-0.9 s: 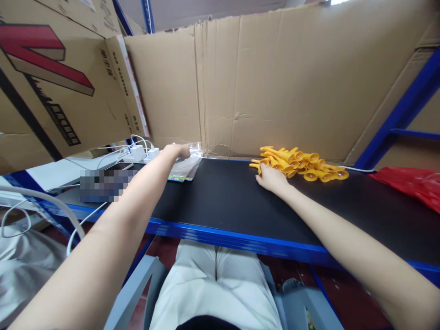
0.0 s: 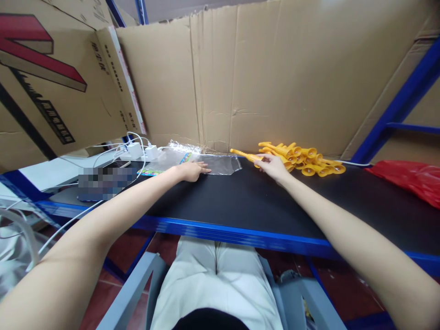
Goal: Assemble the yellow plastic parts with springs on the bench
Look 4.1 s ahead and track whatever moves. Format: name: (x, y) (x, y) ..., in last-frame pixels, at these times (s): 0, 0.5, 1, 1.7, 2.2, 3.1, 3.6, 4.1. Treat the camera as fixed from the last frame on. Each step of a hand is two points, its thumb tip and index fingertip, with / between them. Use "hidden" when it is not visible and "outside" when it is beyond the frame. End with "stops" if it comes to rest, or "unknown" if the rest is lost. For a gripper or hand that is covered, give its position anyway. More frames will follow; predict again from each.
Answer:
yellow plastic handle piece: (249, 157) (247, 170) (249, 173) (252, 169) (239, 175) (228, 163) (228, 167) (224, 166)
clear plastic bag: (213, 165) (211, 166) (215, 167) (218, 166) (231, 173) (228, 163) (235, 171) (233, 170)
left hand: (197, 175)/(211, 172) (206, 172)/(202, 175) (213, 167)/(210, 169) (240, 167)/(235, 165) (243, 163)/(238, 163) (206, 161)/(207, 155) (213, 160)/(213, 156) (206, 159)/(207, 156)
right hand: (254, 162)/(253, 157) (255, 174)/(251, 170) (258, 178)/(252, 173) (252, 172)/(250, 170) (247, 182)/(244, 178) (234, 169)/(235, 169) (232, 172)/(231, 172) (231, 172)/(228, 167)

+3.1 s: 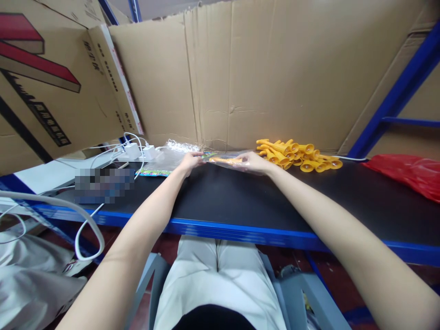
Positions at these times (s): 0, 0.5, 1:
clear plastic bag: (227, 161) (233, 169) (231, 169)

